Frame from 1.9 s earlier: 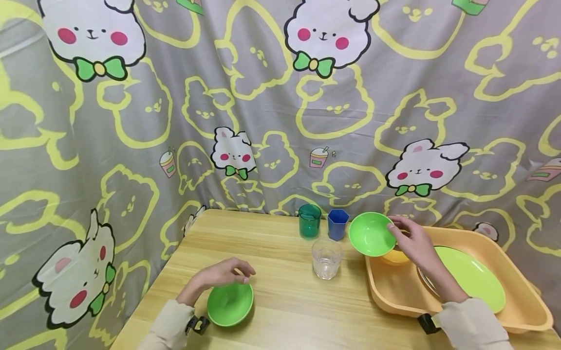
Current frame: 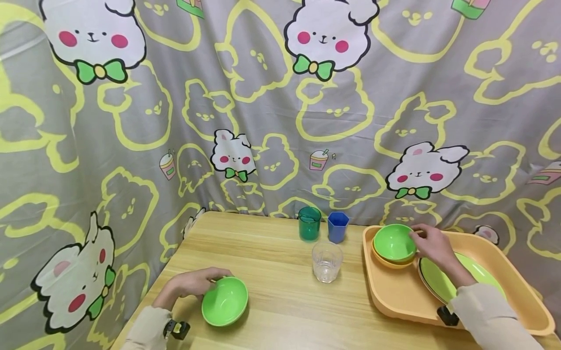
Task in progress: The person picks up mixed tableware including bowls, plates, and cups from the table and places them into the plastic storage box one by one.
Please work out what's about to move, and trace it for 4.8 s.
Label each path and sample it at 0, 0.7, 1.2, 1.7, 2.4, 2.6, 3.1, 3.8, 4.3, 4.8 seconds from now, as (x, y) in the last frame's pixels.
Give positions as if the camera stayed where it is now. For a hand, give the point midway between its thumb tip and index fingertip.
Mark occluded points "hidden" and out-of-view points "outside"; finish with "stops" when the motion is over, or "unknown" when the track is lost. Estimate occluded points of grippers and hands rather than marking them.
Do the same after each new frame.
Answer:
green plastic bowl: (225, 301) (227, 291) (227, 275) (233, 255) (250, 239) (254, 237) (267, 229) (283, 231) (294, 233) (305, 236)
left hand: (224, 289) (223, 279) (221, 263) (222, 248) (237, 236) (242, 233) (254, 227) (271, 227) (279, 229) (291, 232)
right hand: (413, 232) (413, 240) (415, 238) (409, 229) (400, 221) (398, 221) (390, 219) (378, 220) (369, 220) (358, 223)

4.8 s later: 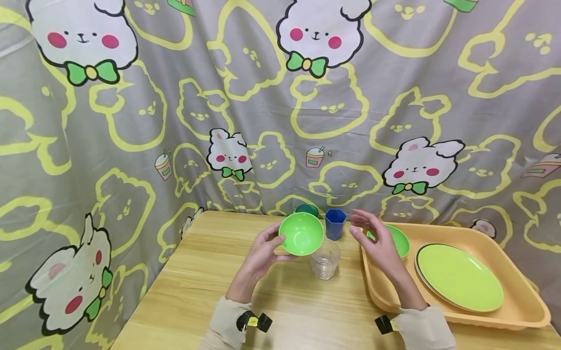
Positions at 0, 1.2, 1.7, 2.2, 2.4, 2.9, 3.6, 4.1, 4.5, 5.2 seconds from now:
green plastic bowl: (301, 234) (321, 239) (325, 242) (332, 241) (341, 238) (358, 232) (374, 229) (386, 228) (387, 233) (387, 237)
left hand: (287, 230) (306, 231) (311, 233) (315, 233) (314, 233) (316, 238) (321, 246) (324, 252) stops
right hand: (354, 220) (340, 230) (343, 230) (350, 229) (360, 227) (378, 222) (395, 220) (407, 219) (407, 224) (406, 227)

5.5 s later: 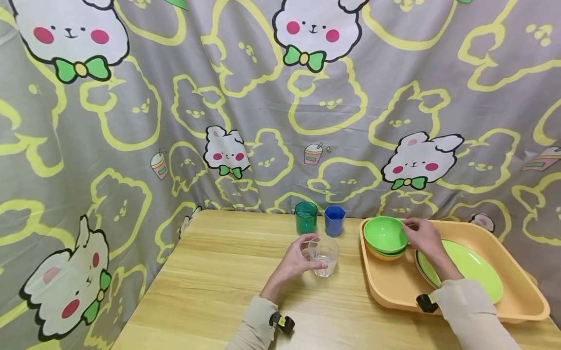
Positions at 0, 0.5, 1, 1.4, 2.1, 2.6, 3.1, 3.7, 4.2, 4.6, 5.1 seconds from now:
clear drinking glass: (323, 257) (323, 257) (323, 249) (320, 243) (315, 227) (320, 224) (317, 220) (319, 216) (333, 216) (333, 220) (335, 221)
left hand: (323, 251) (324, 251) (322, 244) (321, 238) (321, 231) (325, 228) (326, 228) (327, 229) (331, 231) (335, 233) (335, 236)
right hand: (405, 226) (407, 229) (404, 223) (400, 220) (394, 216) (389, 215) (365, 222) (350, 229) (345, 234) (346, 236) (345, 240)

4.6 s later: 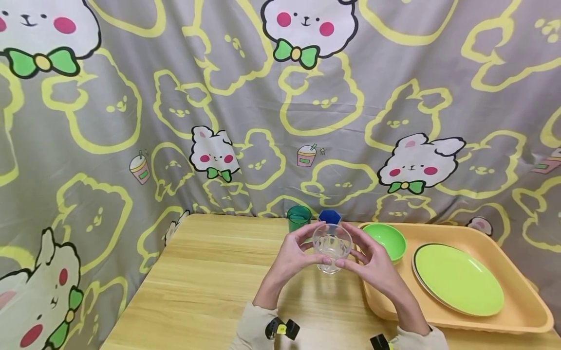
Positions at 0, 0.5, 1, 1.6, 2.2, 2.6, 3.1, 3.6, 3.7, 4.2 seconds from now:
clear drinking glass: (331, 247) (332, 250) (333, 251) (339, 249) (355, 257) (368, 258) (385, 265) (395, 277) (396, 279) (397, 285)
left hand: (330, 242) (331, 245) (330, 244) (322, 234) (313, 229) (310, 225) (301, 221) stops
right hand: (341, 245) (341, 249) (342, 249) (349, 245) (363, 255) (376, 257) (393, 262) (401, 274) (403, 276) (405, 284)

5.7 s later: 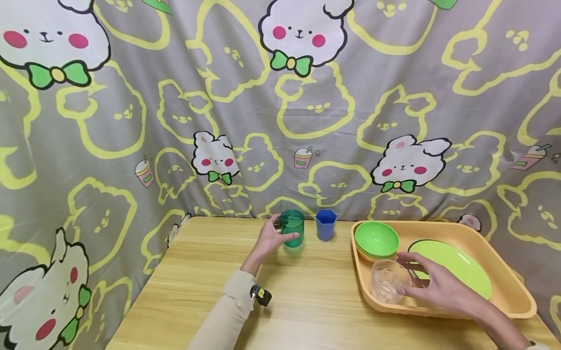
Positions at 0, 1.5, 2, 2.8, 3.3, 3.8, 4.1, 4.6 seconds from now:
clear drinking glass: (389, 282) (385, 293) stops
translucent dark green cup: (293, 228) (304, 236) (307, 239) (320, 248) (324, 250) (328, 251) (330, 251) (338, 250)
left hand: (292, 226) (301, 233) (305, 236) (316, 248) (321, 249) (324, 250) (325, 248) (313, 232)
right hand: (399, 273) (366, 244) (351, 240) (332, 246) (330, 248) (332, 249) (334, 249) (344, 246)

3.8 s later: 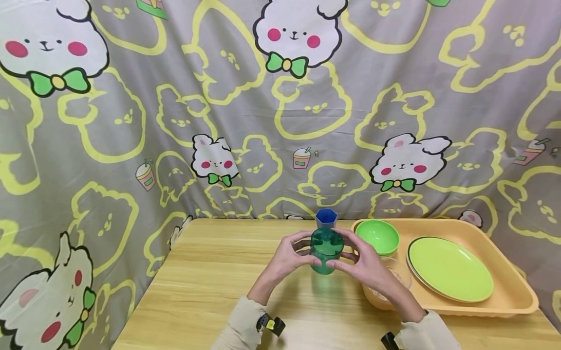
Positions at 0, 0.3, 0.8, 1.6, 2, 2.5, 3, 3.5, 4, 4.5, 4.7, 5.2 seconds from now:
translucent dark green cup: (326, 250) (328, 250) (336, 248) (365, 249) (380, 253) (396, 256) (399, 263) (395, 269) stops
left hand: (323, 248) (324, 247) (312, 231) (317, 216) (318, 217) (322, 218) (323, 219) (325, 219) (326, 220) (328, 221) (328, 221) (323, 220)
right hand: (330, 248) (333, 247) (342, 245) (374, 246) (387, 252) (405, 259) (409, 265) (405, 268) stops

